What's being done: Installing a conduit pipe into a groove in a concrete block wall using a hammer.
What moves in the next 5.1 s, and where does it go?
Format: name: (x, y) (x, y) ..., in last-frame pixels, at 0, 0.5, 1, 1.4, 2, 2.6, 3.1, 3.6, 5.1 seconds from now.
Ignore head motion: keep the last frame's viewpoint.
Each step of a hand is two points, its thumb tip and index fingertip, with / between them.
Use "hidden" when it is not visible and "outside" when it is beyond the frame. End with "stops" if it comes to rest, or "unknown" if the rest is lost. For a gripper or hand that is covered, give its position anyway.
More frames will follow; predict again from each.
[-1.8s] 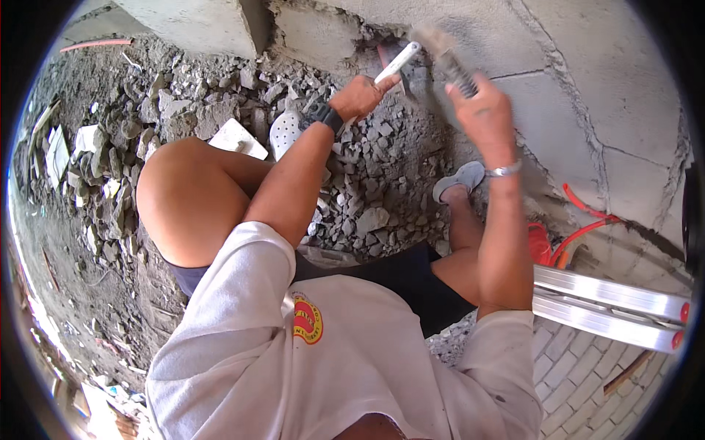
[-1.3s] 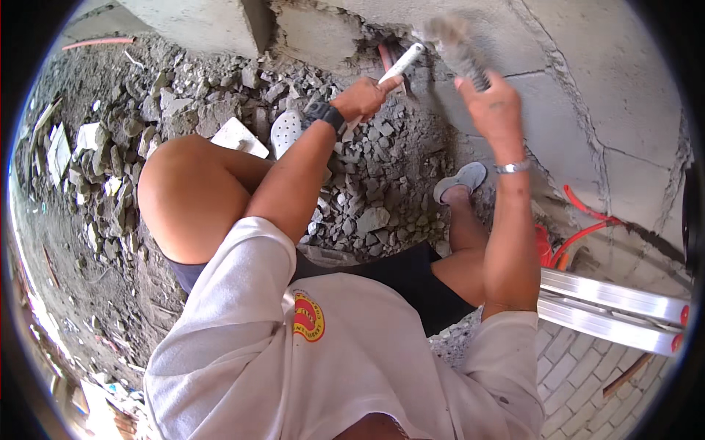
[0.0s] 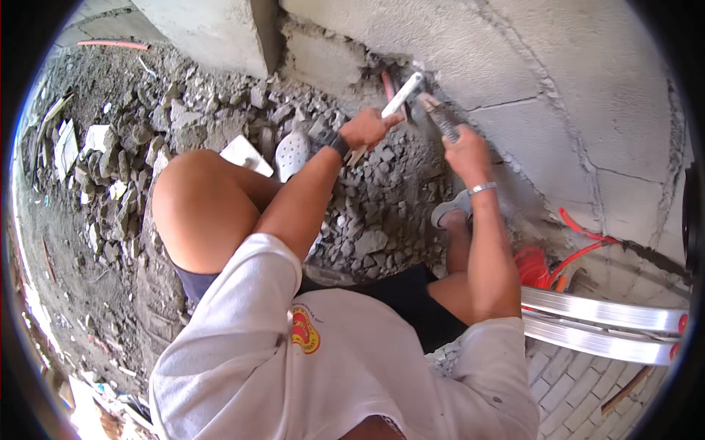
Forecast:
claw hammer: (441, 118) (425, 107) (437, 115) (507, 177) (501, 166) (504, 172) (438, 159) (429, 167) (432, 145)
chisel with white pipe handle: (395, 102) (392, 107) (389, 103) (391, 102) (376, 125) (391, 121) (388, 115) (395, 117) (396, 114)
left hand: (403, 114)/(383, 130) (400, 118)/(382, 133) (398, 118)/(380, 132) (396, 122)/(382, 132) (385, 135)/(369, 148) (393, 135)/(364, 140) (389, 130)/(360, 133) (396, 132)/(369, 138) (397, 130)/(369, 138)
right hand: (445, 129)/(456, 129) (432, 120)/(445, 119) (444, 135)/(456, 132) (490, 185)/(499, 186) (478, 181)/(477, 187) (482, 182)/(482, 192) (420, 159)/(423, 159) (410, 147)/(411, 150) (417, 151)/(420, 154)

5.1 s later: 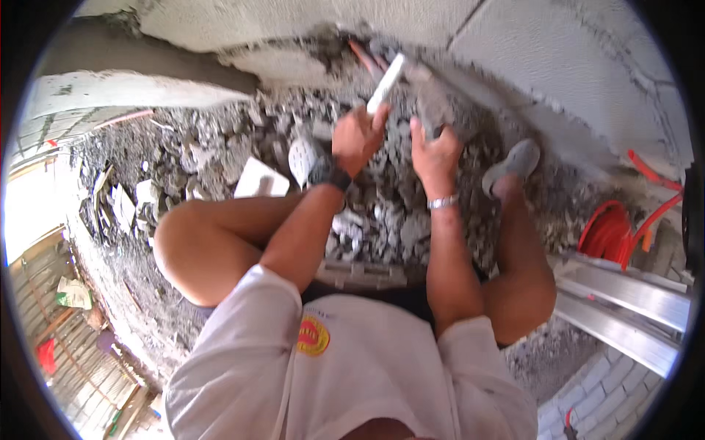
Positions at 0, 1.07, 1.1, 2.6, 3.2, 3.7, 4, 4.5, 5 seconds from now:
claw hammer: (433, 113) (517, 116) (517, 112) (534, 181) (531, 228) (521, 215) (519, 205) (513, 202) (512, 205)
chisel with white pipe handle: (383, 89) (373, 97) (373, 99) (360, 185) (307, 181) (261, 184) (249, 177) (232, 176) (243, 171)
left hand: (388, 108)/(366, 125) (383, 109)/(369, 132) (383, 112)/(370, 134) (346, 181)/(336, 169) (281, 172)/(271, 156) (248, 175)/(242, 161) (243, 169)/(236, 159) (235, 167)/(229, 158) (234, 166)/(229, 157)
right hand: (415, 126)/(422, 128) (461, 106)/(464, 119) (465, 105)/(468, 118) (523, 183)/(511, 194) (540, 210)/(528, 217) (530, 199)/(516, 213) (526, 190)/(511, 203) stops

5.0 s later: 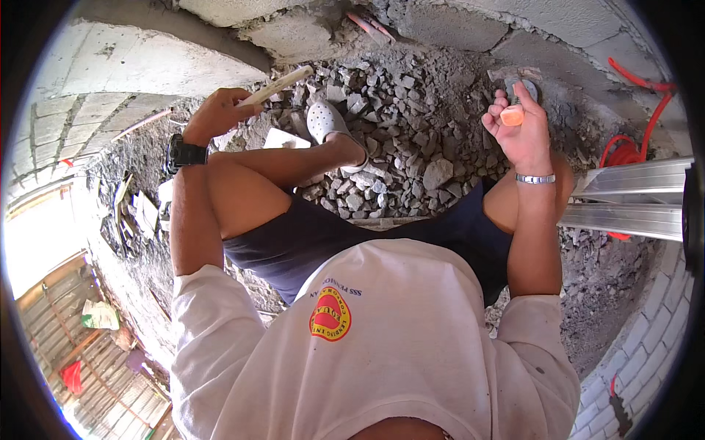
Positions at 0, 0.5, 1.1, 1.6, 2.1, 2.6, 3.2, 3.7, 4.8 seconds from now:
claw hammer: (511, 97) (513, 98) (512, 96) (572, 103) (569, 89) (561, 77) (558, 80) (551, 72) (547, 62)
chisel with white pipe handle: (271, 89) (273, 78) (273, 87) (311, 84) (343, 25) (365, 68) (398, 139) stops
left hand: (260, 108)/(254, 106) (261, 101)/(259, 100) (261, 106)/(257, 104) (292, 94)/(286, 83) (333, 43)/(317, 48) (364, 92)/(357, 107) (392, 111)/(386, 116) (385, 31)/(382, 46) (384, 35)/(380, 46)
right hand: (518, 81)/(505, 95) (519, 82)/(505, 95) (516, 83)/(503, 95) (550, 87)/(545, 95) (557, 93)/(545, 107) (548, 87)/(534, 100) (546, 91)/(531, 104) (544, 85)/(528, 97) (542, 75)/(524, 93)

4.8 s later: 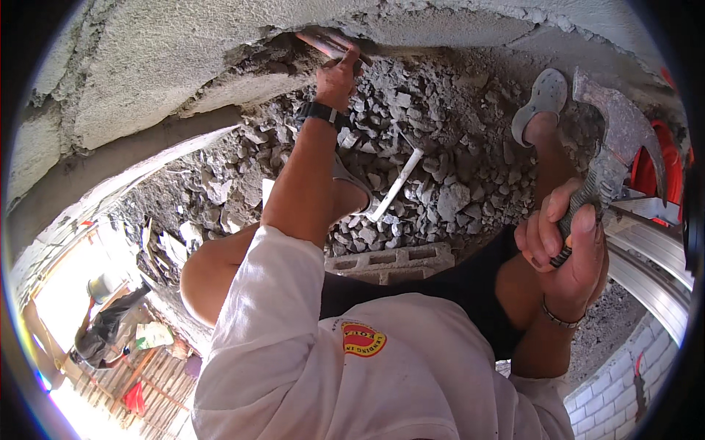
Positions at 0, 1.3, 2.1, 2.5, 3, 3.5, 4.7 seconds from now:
claw hammer: (609, 165) (556, 143) (539, 125) (530, 128) (519, 131) (507, 151) (335, 104)
chisel with white pipe handle: (397, 185) (406, 176) (387, 169) (275, 166) (253, 190) (265, 129) (273, 108)
left hand: (358, 48)/(357, 61) (407, 187)/(393, 174) (384, 173)/(374, 163) (289, 155)/(272, 148) (263, 174)/(247, 167) (288, 124)/(274, 126) (308, 107)/(297, 118)
right hand: (595, 206)/(558, 213) (527, 170)/(526, 179) (506, 147)/(501, 165) (497, 137)/(502, 149) (486, 148)/(497, 160) (470, 179)/(495, 177) (350, 118)/(359, 106)

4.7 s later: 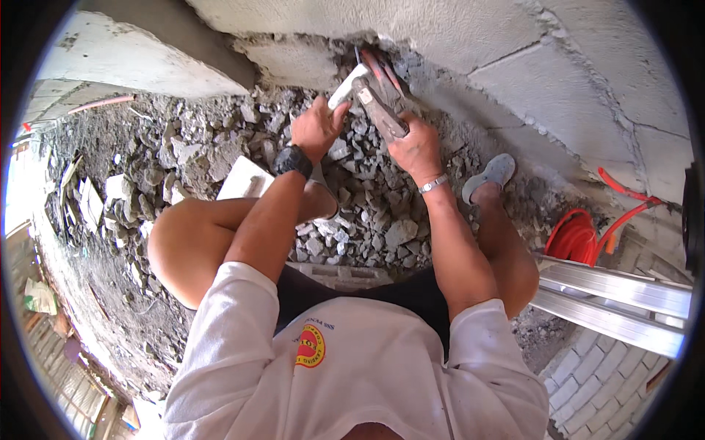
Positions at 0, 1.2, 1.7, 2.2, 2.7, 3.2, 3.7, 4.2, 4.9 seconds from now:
claw hammer: (381, 115) (380, 110) (394, 108) (397, 171) (372, 156) (381, 197) (384, 146) (387, 109) (367, 177)
left hand: (348, 107)/(325, 111) (359, 104)/(341, 115) (365, 102)/(345, 116) (335, 112)/(319, 120) (334, 116)/(327, 111) (341, 105)/(335, 110) (349, 105)/(334, 115) (351, 109)/(342, 112) (326, 144)/(319, 136)
right hand: (387, 131)/(399, 126) (383, 125)/(394, 124) (388, 127)/(403, 128) (374, 137)/(390, 137) (363, 129)/(376, 123) (375, 130)/(388, 128) (382, 127)/(389, 122) (380, 120)/(389, 118) (387, 130)/(404, 125)

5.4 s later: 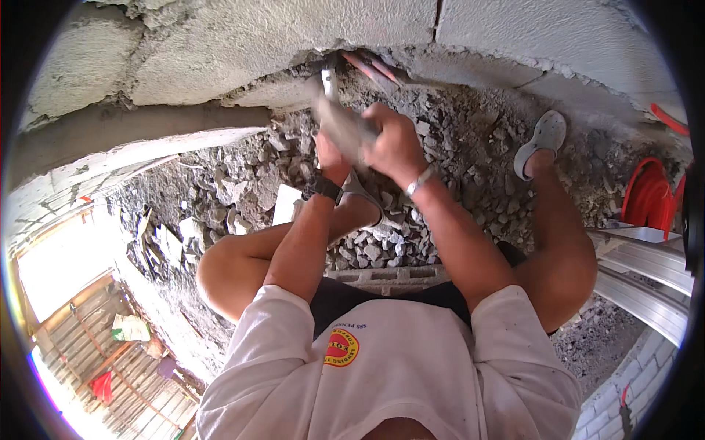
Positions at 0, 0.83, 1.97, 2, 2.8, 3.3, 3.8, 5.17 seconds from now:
claw hammer: (347, 128) (326, 155) (377, 142) (378, 125) (384, 136) (357, 125) (433, 152) (428, 175)
chisel with white pipe handle: (329, 86) (327, 99) (322, 97) (332, 96) (328, 102) (359, 152) (383, 164) (383, 164)
left hand: (346, 122)/(336, 124) (307, 132)/(328, 118) (337, 120)/(325, 126) (340, 117)/(328, 125) (338, 121)/(325, 129) (359, 159)/(352, 156) (369, 72)/(377, 80) (395, 82)/(392, 81)
right hand: (357, 136)/(370, 130) (332, 155)/(347, 138) (351, 131)/(364, 122) (360, 125)/(372, 120) (359, 126)/(369, 124) (359, 140)/(369, 133) (436, 172)/(451, 162) (379, 79)/(349, 50)

